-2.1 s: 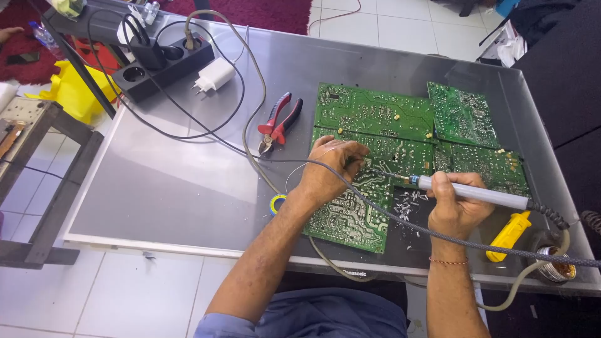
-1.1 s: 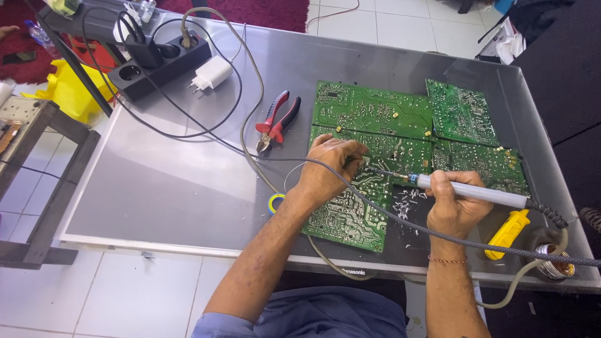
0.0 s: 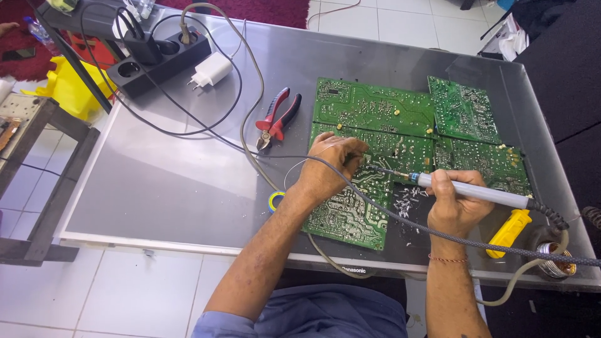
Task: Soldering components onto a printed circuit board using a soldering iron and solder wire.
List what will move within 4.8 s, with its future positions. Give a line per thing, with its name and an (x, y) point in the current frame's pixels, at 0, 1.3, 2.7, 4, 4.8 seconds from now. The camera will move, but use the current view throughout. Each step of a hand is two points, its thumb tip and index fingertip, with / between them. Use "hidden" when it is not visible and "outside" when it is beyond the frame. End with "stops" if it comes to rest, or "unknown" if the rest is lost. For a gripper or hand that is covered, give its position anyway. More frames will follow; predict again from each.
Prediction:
left hand: (358, 160)/(367, 151) (359, 160)/(366, 150) (360, 160)/(367, 150) (360, 159)/(367, 150) (354, 146)/(356, 135)
right hand: (440, 172)/(440, 177) (440, 173)/(440, 177) (442, 173)/(442, 179) (442, 173)/(442, 178) (451, 171)/(452, 179)

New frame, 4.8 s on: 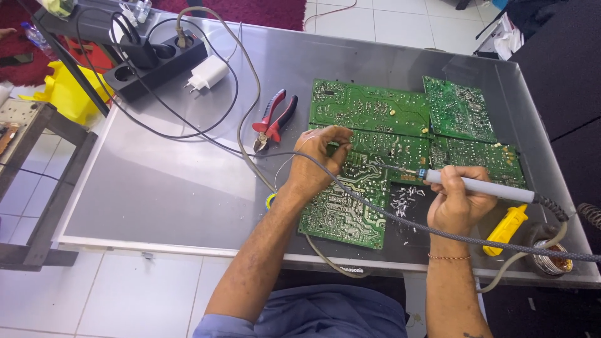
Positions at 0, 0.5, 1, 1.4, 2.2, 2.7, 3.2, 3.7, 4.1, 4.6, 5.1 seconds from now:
left hand: (350, 146)/(351, 135) (347, 145)/(351, 136) (349, 152)/(354, 140) (349, 152)/(354, 141) (349, 153)/(354, 142) (350, 152)/(354, 142) (350, 153)/(354, 143) (349, 151)/(353, 141) (357, 156)/(363, 147) stops
right hand: (447, 169)/(448, 177) (444, 170)/(447, 177) (438, 166)/(440, 174) (435, 165)/(438, 174) stops

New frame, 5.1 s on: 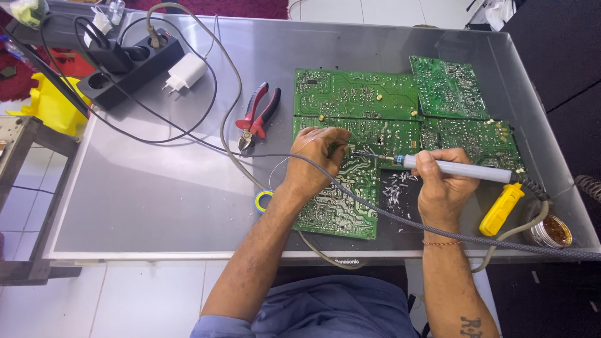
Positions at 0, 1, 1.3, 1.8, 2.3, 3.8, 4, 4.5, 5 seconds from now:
grey soldering iron: (454, 168) (454, 168) (453, 168) (456, 168) (461, 168) (447, 169) (446, 170) (438, 174) (436, 175)
left hand: (344, 151)/(349, 140) (344, 148)/(349, 140) (344, 149)/(349, 140) (343, 146)/(348, 135) (325, 133)/(326, 120) (330, 157)/(330, 155) (332, 159)/(328, 155) (329, 162)/(326, 159) (329, 162)/(325, 160)
right hand: (420, 151)/(422, 158) (420, 152)/(423, 160) (420, 150)/(422, 159) (422, 150)/(425, 158) (430, 150)/(434, 159) (418, 156)/(420, 163) (414, 155)/(417, 162) (403, 159)/(409, 166) (403, 160)/(408, 167)

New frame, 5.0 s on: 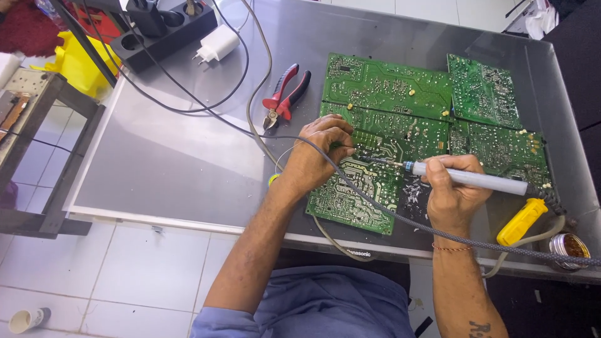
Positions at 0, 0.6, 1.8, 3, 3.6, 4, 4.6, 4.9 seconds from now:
grey soldering iron: (465, 177) (465, 177) (464, 179) (465, 178) (483, 173) (478, 173) (477, 172) (471, 174)
left hand: (355, 152)/(351, 149) (355, 153)/(351, 150) (355, 153)/(352, 150) (356, 147)/(353, 145) (354, 136)/(351, 136) (351, 136)/(347, 135) (350, 135)/(346, 133) (346, 133)/(343, 135)
right hand: (432, 159)/(436, 166) (433, 159)/(438, 166) (433, 159)/(438, 168) (433, 159)/(439, 167) (455, 157)/(456, 163) (450, 157)/(451, 164) (447, 157)/(449, 164) (441, 158)/(443, 164)

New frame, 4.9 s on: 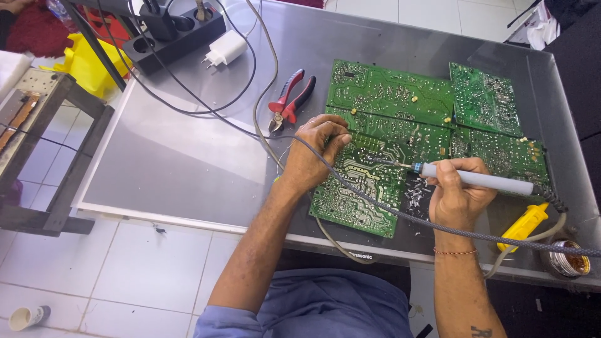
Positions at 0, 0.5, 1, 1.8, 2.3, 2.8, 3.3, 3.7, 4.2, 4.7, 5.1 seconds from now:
grey soldering iron: (472, 178) (471, 178) (482, 180) (479, 222) (484, 224) (481, 224) (478, 224) (477, 219) (476, 227) (471, 223) (468, 223)
left hand: (350, 136)/(347, 138) (352, 137)/(348, 140) (354, 138)/(349, 139) (352, 167)/(349, 164) (362, 180)/(364, 172) (361, 180)/(355, 173) (359, 179)/(350, 177) (357, 174)/(348, 173) (359, 176)/(351, 175) stops
right hand: (442, 162)/(445, 169) (442, 163)/(445, 169) (452, 165)/(455, 170) (449, 204)/(457, 206) (455, 206)/(462, 208) (449, 205)/(456, 208) (446, 203)/(454, 208) (452, 201)/(456, 206) (447, 206)/(454, 210) (445, 204)/(452, 210) (443, 204)/(449, 209)

